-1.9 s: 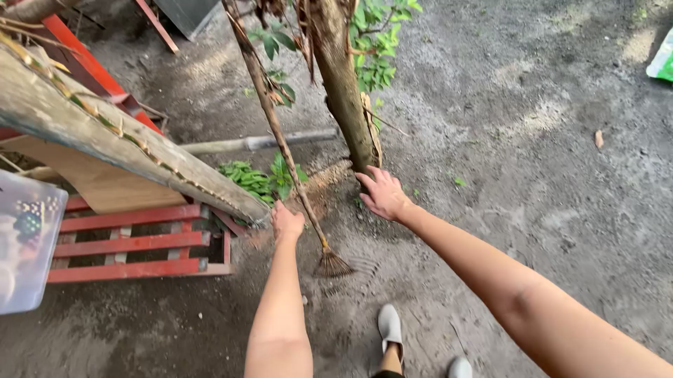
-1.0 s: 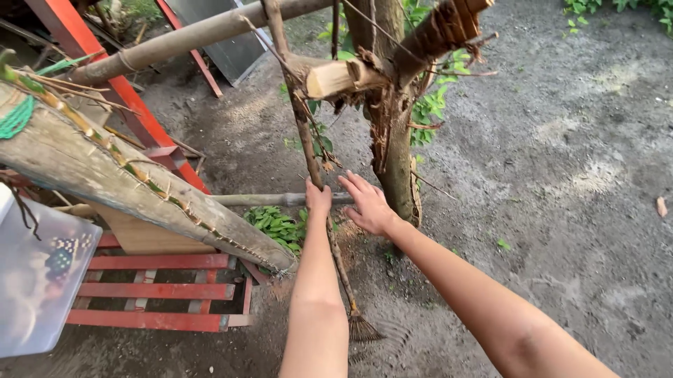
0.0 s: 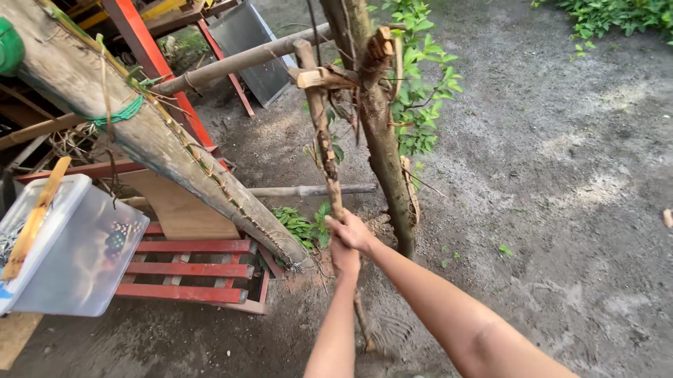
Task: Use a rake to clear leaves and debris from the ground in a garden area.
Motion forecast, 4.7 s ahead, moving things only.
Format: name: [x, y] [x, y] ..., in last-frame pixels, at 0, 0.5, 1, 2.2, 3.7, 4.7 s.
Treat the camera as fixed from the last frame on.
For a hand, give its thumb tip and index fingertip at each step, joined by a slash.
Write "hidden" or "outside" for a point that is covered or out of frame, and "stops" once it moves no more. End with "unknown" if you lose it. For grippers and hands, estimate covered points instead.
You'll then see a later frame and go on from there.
wooden-handled rake: [338, 208] [322, 270] [446, 280] outside outside outside
left hand: [351, 232]/[343, 227] [345, 307]/[328, 300] [463, 328]/[447, 308] outside outside outside
right hand: [326, 218]/[335, 219] [319, 293]/[321, 290] [453, 288]/[454, 303] outside outside outside

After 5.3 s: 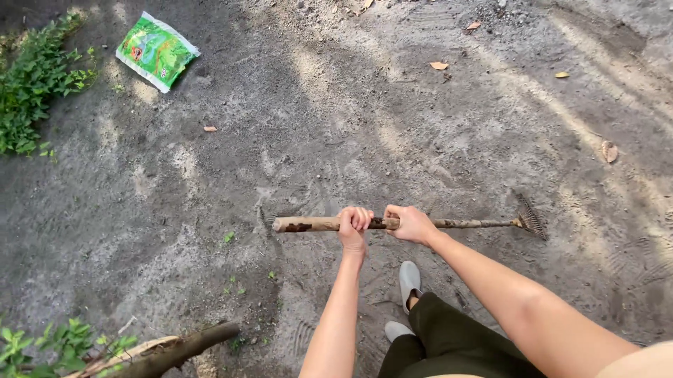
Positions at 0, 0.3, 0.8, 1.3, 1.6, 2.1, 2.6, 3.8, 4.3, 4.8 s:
wooden-handled rake: [400, 224] [399, 207] [326, 168] [308, 137] [333, 137] [257, 122] [266, 107] [175, 119] [152, 126] [195, 145]
left hand: [354, 209]/[352, 227] [347, 182]/[344, 199] [266, 145]/[262, 161] [244, 112]/[245, 129] [277, 113]/[276, 124] [180, 103]/[185, 118] [199, 101]/[200, 111] [106, 146]/[116, 155] [151, 119]/[157, 123] [200, 102]/[193, 105]
right hand: [386, 230]/[388, 219] [387, 216]/[396, 207] [329, 180]/[333, 177] [319, 149]/[320, 145] [342, 151]/[341, 146] [266, 136]/[265, 133] [278, 122]/[277, 118] [193, 127]/[193, 129] [176, 145]/[163, 146] [224, 150]/[221, 153]

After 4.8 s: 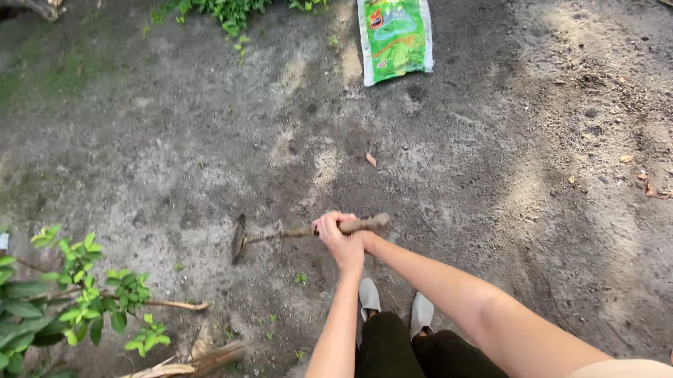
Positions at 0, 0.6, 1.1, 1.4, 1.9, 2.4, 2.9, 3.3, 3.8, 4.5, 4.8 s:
wooden-handled rake: [311, 230] [323, 201] [384, 175] [475, 138] [668, 72] [483, 66] [378, 78] [408, 81] [531, 62] [644, 21] outside
left hand: [354, 217]/[344, 219] [346, 215]/[325, 195] [387, 179]/[388, 176] [482, 150]/[473, 143] outside [470, 90]/[472, 80] [371, 109]/[371, 104] [399, 112]/[391, 108] [505, 89]/[507, 84] [623, 39]/[623, 38] outside
right hand: [335, 233]/[331, 230] [345, 186]/[352, 192] [422, 145]/[427, 157] [553, 89]/[557, 109] outside [585, 7]/[592, 14] [429, 25]/[440, 35] [468, 24]/[477, 31] outside outside outside

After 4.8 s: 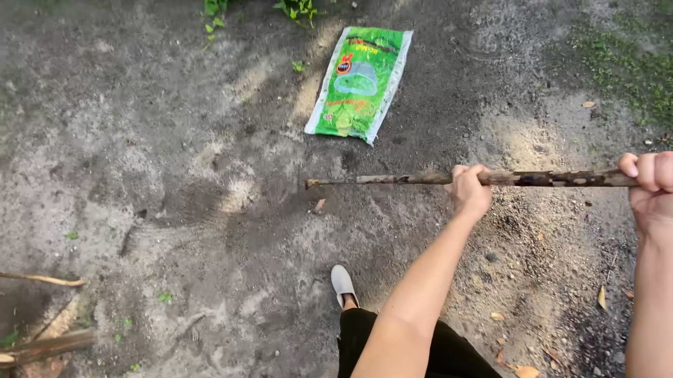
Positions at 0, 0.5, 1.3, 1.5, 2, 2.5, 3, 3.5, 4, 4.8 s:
wooden-handled rake: [473, 177] [318, 106] [295, 42] [295, 31] [257, 38] [150, 38] [127, 18] [123, 17] outside outside
left hand: [485, 184]/[491, 178] [329, 112]/[330, 114] [314, 73]/[311, 64] [316, 57]/[311, 50] [268, 51]/[272, 51] [157, 54]/[160, 50] [123, 18]/[118, 17] outside/[75, 14] outside outside
right hand: [663, 158]/[665, 193] [384, 120]/[388, 128] [286, 55]/[299, 56] [287, 34]/[299, 39] [238, 56]/[248, 51] [105, 46]/[102, 36] [127, 29]/[105, 9] [136, 32]/[137, 31] outside outside

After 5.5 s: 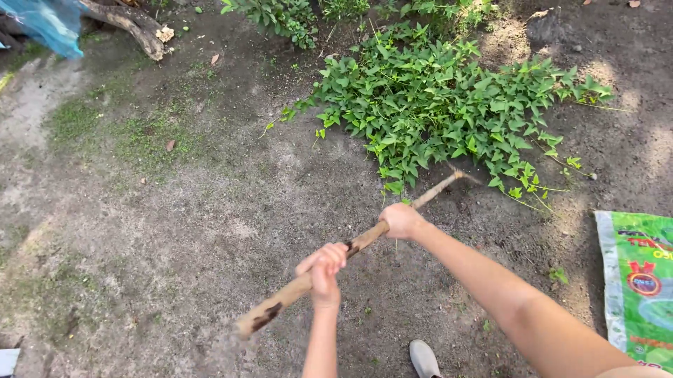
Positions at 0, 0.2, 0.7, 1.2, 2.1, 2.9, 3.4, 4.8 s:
wooden-handled rake: [387, 224] [420, 214] [396, 244] [396, 260] [400, 265] [398, 261] [392, 244] [323, 267]
left hand: [325, 254]/[329, 273] [401, 251]/[399, 260] [347, 286]/[353, 303] [357, 303]/[360, 319] [390, 309]/[390, 317] [388, 301]/[390, 308] [367, 281]/[367, 298] [241, 317]/[253, 338]
right hand: [385, 233]/[385, 230] [417, 222]/[416, 215] [394, 255]/[394, 250] [393, 267]/[395, 261] [383, 268]/[396, 263] [386, 266]/[398, 258] [380, 245]/[392, 240] [326, 273]/[329, 268]

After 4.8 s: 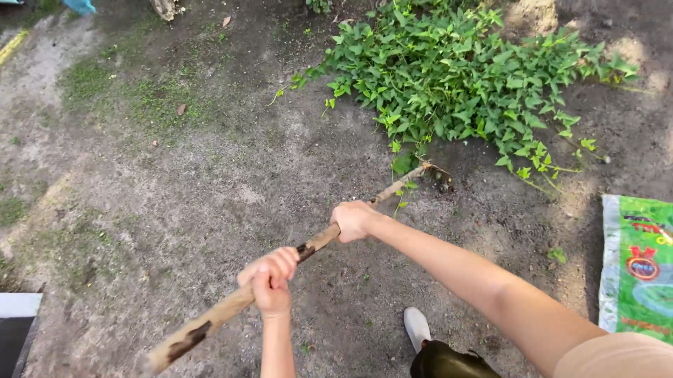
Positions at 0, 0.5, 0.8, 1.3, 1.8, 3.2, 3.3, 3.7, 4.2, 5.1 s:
wooden-handled rake: [339, 228] [351, 224] [286, 215] [314, 190] [277, 169] [304, 235] [272, 244] [169, 256] [333, 227] [352, 222]
left hand: [262, 264]/[271, 285] [323, 253]/[320, 260] [200, 245]/[210, 261] [276, 205]/[280, 210] [196, 179]/[206, 196] [256, 264]/[251, 271] [215, 271]/[213, 279] [33, 270]/[49, 287] [275, 241]/[272, 246] [284, 219]/[286, 225]
right hand: [340, 237]/[343, 233] [356, 234]/[359, 226] [301, 225]/[304, 224] [317, 204]/[326, 196] [292, 185]/[292, 182] [318, 246]/[319, 241] [287, 252]/[288, 248] [192, 260]/[196, 257] [346, 232]/[350, 228] [362, 236]/[371, 231]

